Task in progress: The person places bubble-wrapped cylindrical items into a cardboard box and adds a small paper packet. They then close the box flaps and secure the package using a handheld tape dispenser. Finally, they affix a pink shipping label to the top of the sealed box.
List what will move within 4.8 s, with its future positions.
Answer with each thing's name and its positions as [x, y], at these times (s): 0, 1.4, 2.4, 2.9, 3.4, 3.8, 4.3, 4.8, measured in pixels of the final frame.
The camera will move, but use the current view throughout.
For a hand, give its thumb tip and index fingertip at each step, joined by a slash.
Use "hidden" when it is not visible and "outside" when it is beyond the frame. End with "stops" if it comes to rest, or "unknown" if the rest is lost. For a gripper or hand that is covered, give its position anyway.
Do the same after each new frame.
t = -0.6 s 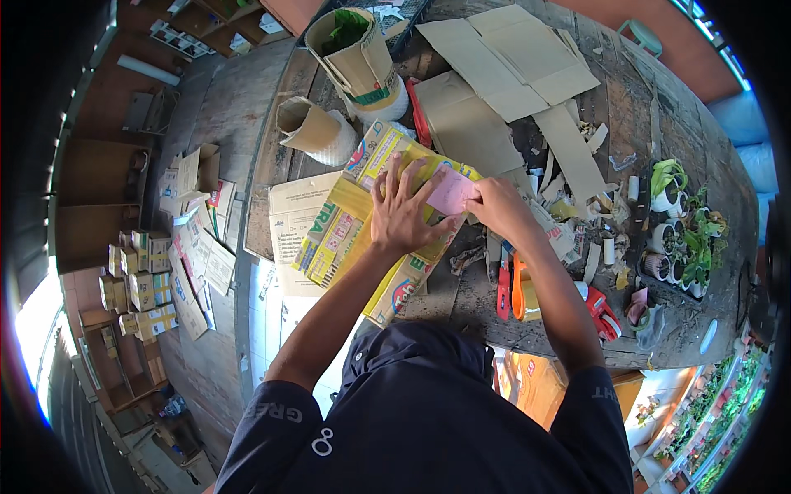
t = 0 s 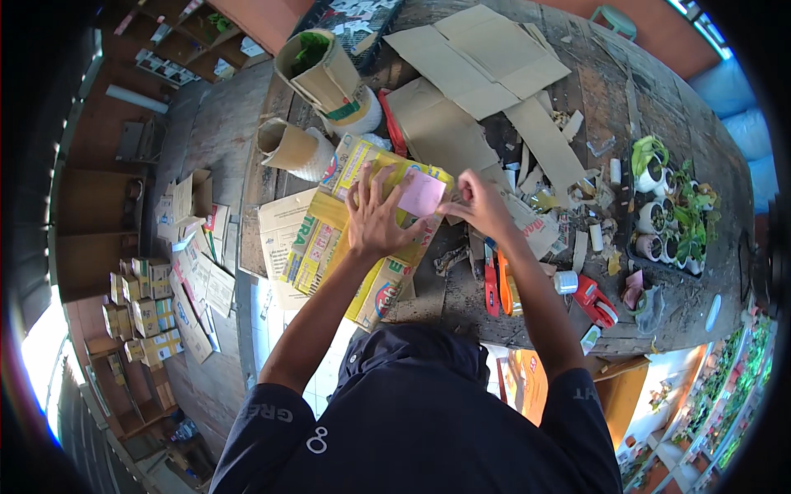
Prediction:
strip of clear tape: hidden hidden [410, 186] [407, 187] [409, 198] stops
left hand: [425, 221]/[411, 174] [417, 217]/[405, 171] [407, 207]/[414, 168] [413, 208]/[415, 169] [411, 201]/[419, 170] [400, 183]/[401, 172] [398, 181]/[402, 175] [410, 179]/[406, 174]
right hand: [444, 209]/[465, 189] [581, 284]/[580, 282] [419, 186]/[423, 185] [413, 182]/[415, 183] [418, 182]/[423, 180] stops

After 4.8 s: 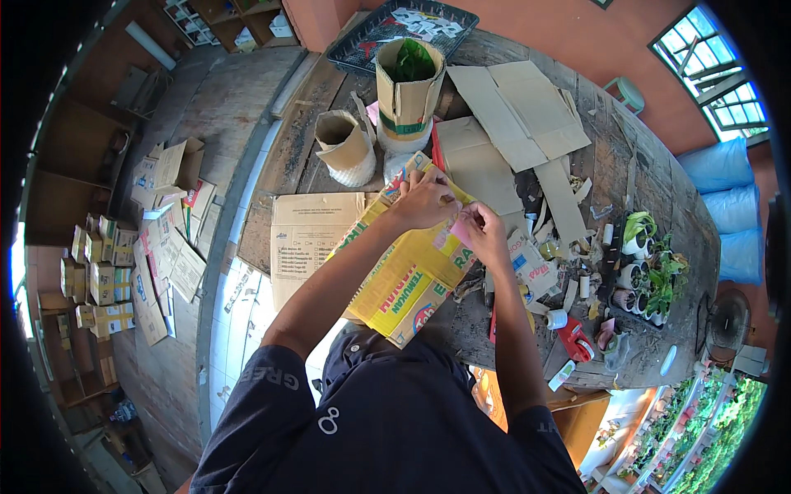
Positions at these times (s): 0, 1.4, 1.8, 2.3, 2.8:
left hand: [455, 211]/[448, 204] [451, 211]/[443, 204] [449, 212]/[436, 197] [423, 200]/[393, 174] [333, 243]/[320, 240]
right hand: [462, 216]/[464, 215] [457, 215]/[471, 214] [458, 217]/[491, 210] [462, 213]/[488, 203] [492, 222]/[484, 211]

